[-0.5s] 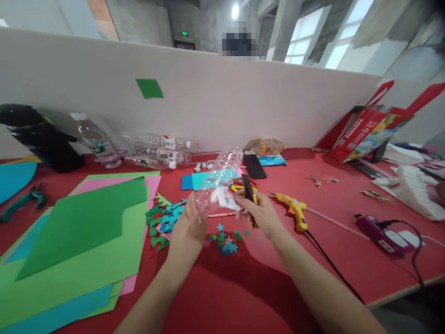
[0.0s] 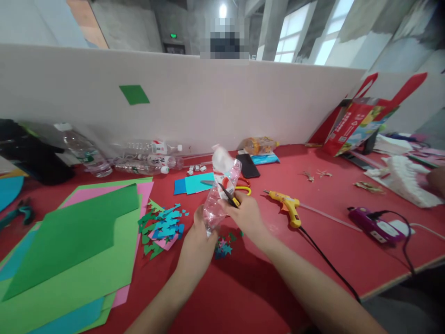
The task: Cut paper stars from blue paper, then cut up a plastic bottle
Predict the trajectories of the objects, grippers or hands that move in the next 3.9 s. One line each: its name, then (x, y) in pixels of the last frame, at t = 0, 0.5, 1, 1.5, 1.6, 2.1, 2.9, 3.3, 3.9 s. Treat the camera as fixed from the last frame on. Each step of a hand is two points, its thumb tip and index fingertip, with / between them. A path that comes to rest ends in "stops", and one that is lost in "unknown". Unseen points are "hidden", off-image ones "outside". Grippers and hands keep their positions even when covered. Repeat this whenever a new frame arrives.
clear plastic bottle with white cap: (220, 198) (190, 190) (150, 180) (100, 157) (135, 170) (158, 180) (140, 179) (165, 181) (188, 188)
yellow and black utility knife: (229, 196) (231, 186) (218, 184) (195, 226) (198, 218) (207, 198) (213, 193) (215, 192) (218, 205)
white and red bottle label: (222, 165) (205, 162) (201, 171) (176, 211) (176, 219) (178, 229) (177, 224) (175, 232) (180, 252)
right hand: (220, 201)/(228, 207) (215, 181)/(223, 194) (207, 190)/(214, 186) (183, 230)/(178, 222) (186, 223)/(181, 217) (192, 197)/(195, 198) (198, 197)/(198, 195) (216, 203)/(213, 195) (220, 207)/(211, 200)

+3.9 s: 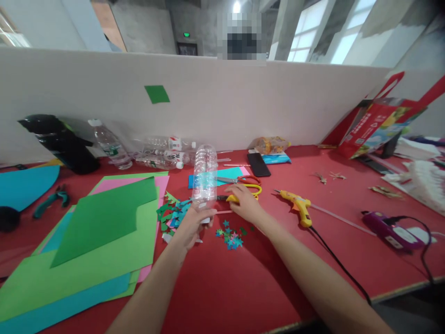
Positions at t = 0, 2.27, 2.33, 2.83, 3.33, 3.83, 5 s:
clear plastic bottle with white cap: (204, 180) (223, 179) (229, 178) (247, 177) (240, 184) stops
white and red bottle label: (198, 236) (198, 217) (198, 217) (198, 217) (198, 216) hidden hidden
pile of green, blue and pink paper scraps: (172, 215) (172, 215) (172, 215) (172, 215) (163, 237) hidden outside
stack of green, pink and blue paper sheets: (101, 234) (101, 234) (101, 234) (101, 234) (101, 234) (101, 234) (104, 244)
left hand: (218, 207)/(211, 203) (239, 220)/(226, 211) (246, 227)/(231, 213) (223, 214)/(219, 202) (198, 225)/(191, 212) unknown
right hand: (232, 200)/(223, 193) (334, 275)/(323, 272) (327, 269)/(314, 260) (253, 199)/(253, 185) (249, 202)/(248, 190) (248, 205)/(247, 192) (248, 206)/(246, 191)

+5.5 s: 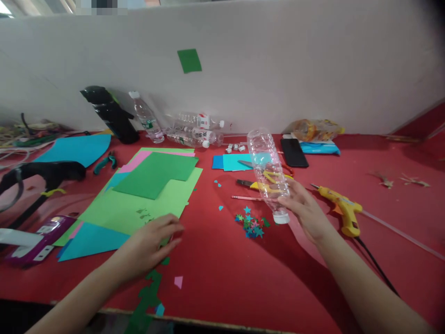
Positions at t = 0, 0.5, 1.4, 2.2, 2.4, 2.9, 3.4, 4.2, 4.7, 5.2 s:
clear plastic bottle with white cap: (268, 173) (254, 182) (272, 167) stops
left hand: (179, 242)/(187, 228) (180, 232)/(180, 209) (167, 211)/(172, 196) (172, 212)/(174, 199) (172, 212)/(174, 199) (172, 223)/(181, 206) (171, 260)/(192, 243) (187, 222)/(194, 221) (266, 233)/(271, 206) (219, 166)/(241, 162)
right hand: (278, 196)/(278, 180) (266, 206)/(265, 186) (181, 204)/(183, 188) (187, 220)/(191, 196) (185, 251)/(184, 221) (183, 254)/(184, 219) outside (170, 260)/(164, 262) (280, 172)/(248, 177) (218, 176)/(220, 151)

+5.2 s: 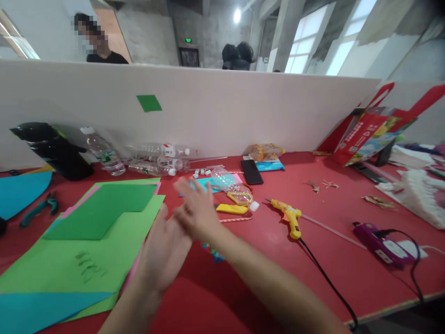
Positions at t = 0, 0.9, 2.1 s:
clear plastic bottle with white cap: (234, 186) (184, 184) (216, 194)
yellow and black utility knife: (229, 209) (220, 207) (212, 192)
left hand: (175, 205)/(199, 195) (193, 187)/(182, 177) (201, 205)/(201, 186)
right hand: (183, 208)/(183, 184) (230, 208)/(227, 206) (213, 200)/(203, 198)

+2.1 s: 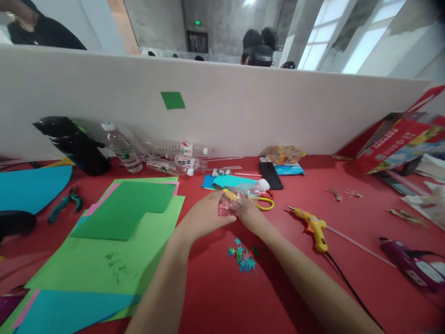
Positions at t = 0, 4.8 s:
clear plastic bottle with white cap: (238, 199) (211, 224)
right hand: (235, 205)/(225, 202) (260, 220)/(254, 222)

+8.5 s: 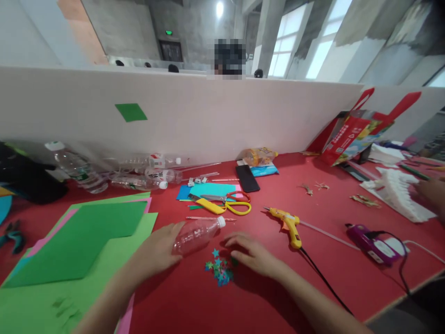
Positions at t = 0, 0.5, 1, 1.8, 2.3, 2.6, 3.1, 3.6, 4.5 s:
clear plastic bottle with white cap: (195, 237) (168, 227) (179, 224) (196, 219) (168, 225) (167, 225) (190, 220) stops
yellow and black utility knife: (208, 205) (208, 205) (214, 200) (221, 212) (217, 213) (214, 201) (215, 228) (215, 232) (214, 236)
left hand: (176, 252)/(187, 224) (155, 245)/(162, 217) unknown
right hand: (230, 253)/(223, 246) (209, 228)/(202, 226) (209, 203)/(210, 197) (223, 216)/(221, 218) (224, 219)/(219, 217) (217, 203)/(214, 201) (216, 232)/(215, 232) (213, 236)/(211, 230) (213, 239)/(213, 235)

